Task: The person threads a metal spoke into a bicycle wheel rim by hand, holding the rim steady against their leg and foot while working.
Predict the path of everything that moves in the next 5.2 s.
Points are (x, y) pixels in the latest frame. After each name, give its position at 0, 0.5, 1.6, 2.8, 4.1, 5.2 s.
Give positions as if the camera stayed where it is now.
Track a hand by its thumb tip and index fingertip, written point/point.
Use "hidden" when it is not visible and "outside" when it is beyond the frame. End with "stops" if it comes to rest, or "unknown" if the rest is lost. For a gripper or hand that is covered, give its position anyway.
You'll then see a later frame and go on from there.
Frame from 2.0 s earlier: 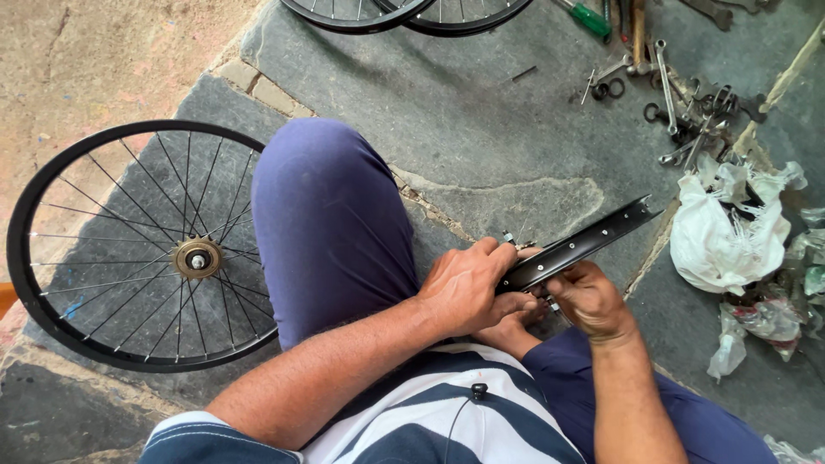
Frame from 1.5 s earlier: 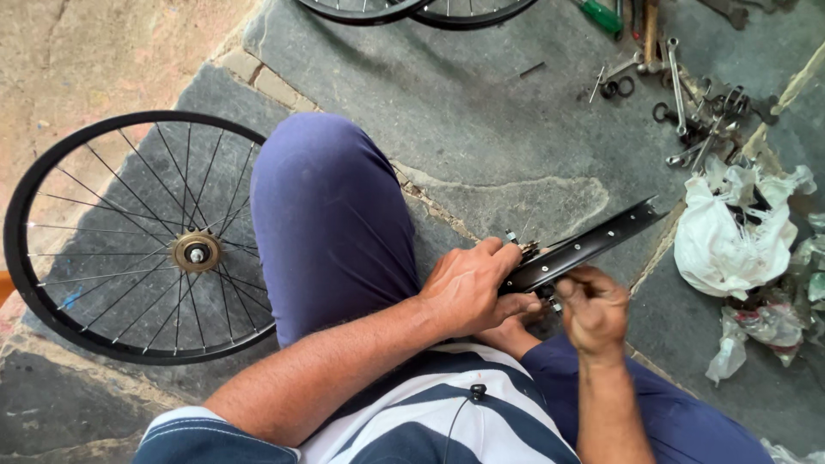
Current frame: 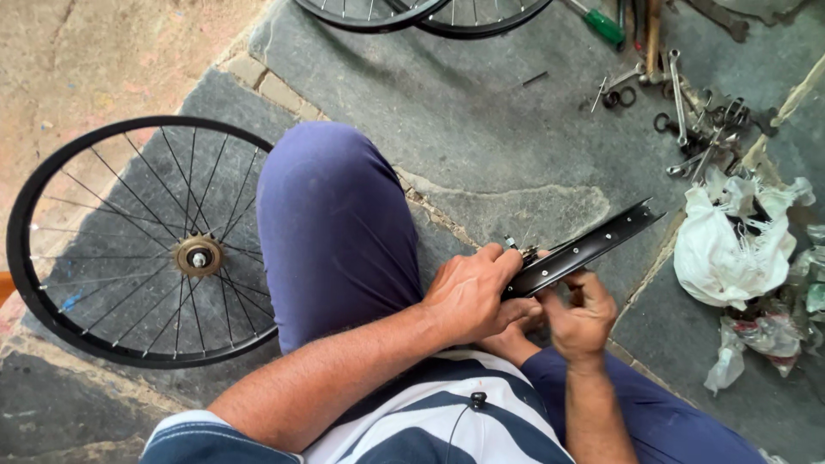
left hand: (533, 310)/(515, 269) (534, 311)/(515, 267) (500, 327)/(491, 286) (526, 320)/(514, 279) stops
right hand: (539, 280)/(551, 264) (538, 291)/(547, 264) (567, 255)/(557, 251) (544, 278)/(555, 254) (565, 285)/(544, 251) (543, 259)/(564, 266)

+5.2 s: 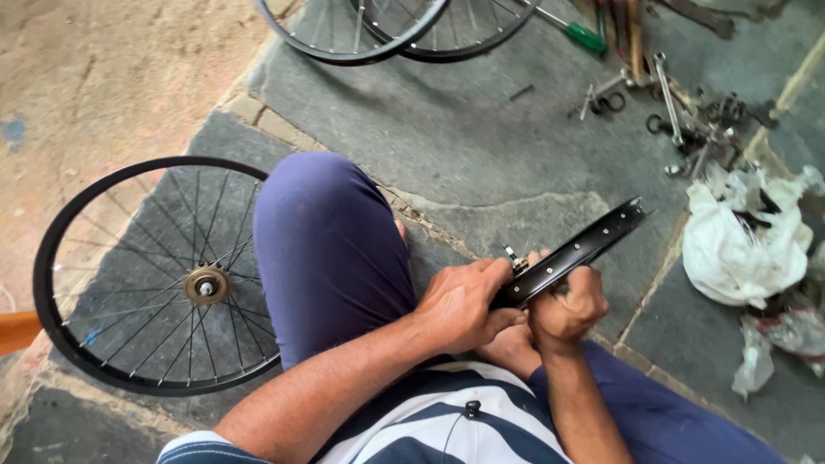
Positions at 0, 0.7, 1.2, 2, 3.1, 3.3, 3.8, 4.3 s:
black spoked bicycle wheel: (562, 260) (563, 264) (548, 262) (540, 271) (553, 264) stops
left hand: (516, 317)/(499, 283) (516, 324)/(499, 285) (536, 292)/(519, 254) (496, 314)/(479, 279) (521, 311)/(501, 277) stops
right hand: (534, 261)/(555, 267) (546, 293)/(544, 265) (531, 277)/(543, 254) (557, 261)/(555, 249) (545, 273)/(549, 253) (540, 254)/(554, 251) (525, 270)/(524, 251) (548, 279)/(553, 259)

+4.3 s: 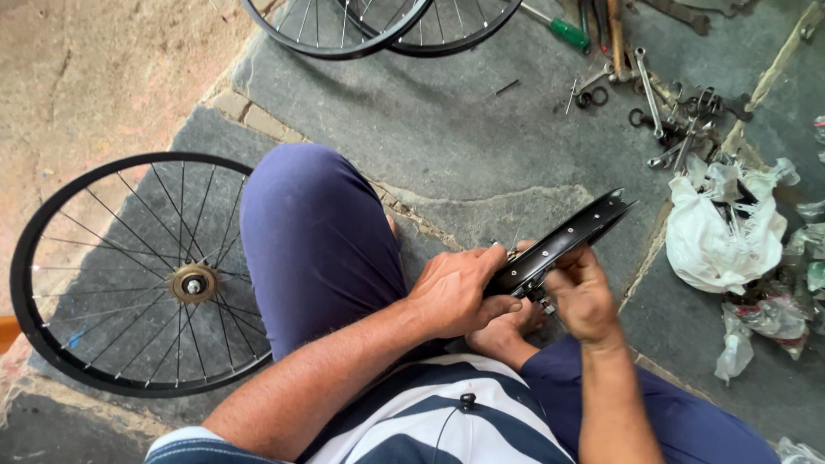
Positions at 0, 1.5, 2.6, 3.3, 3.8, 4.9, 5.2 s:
right hand: (545, 272)/(549, 252) (563, 276)/(541, 242) (542, 270)/(546, 254) (529, 269)/(558, 257) (537, 268)/(552, 251) (542, 264)/(544, 254) (555, 261)/(565, 249)

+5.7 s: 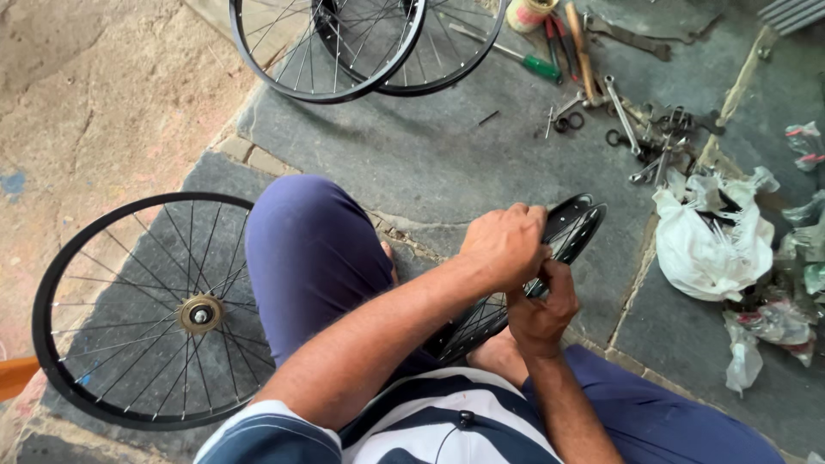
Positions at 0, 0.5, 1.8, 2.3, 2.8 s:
black spoked bicycle wheel: (518, 278) (521, 270) (520, 272) (516, 266) (522, 260)
left hand: (551, 252)/(532, 223) (482, 314)/(475, 270) (480, 313)/(469, 281) (478, 313)/(464, 285) (480, 310)/(462, 281)
right hand: (512, 267)/(537, 261) (500, 288)/(516, 273) (522, 264)/(513, 258) (503, 285)/(521, 262) (506, 270)/(518, 268)

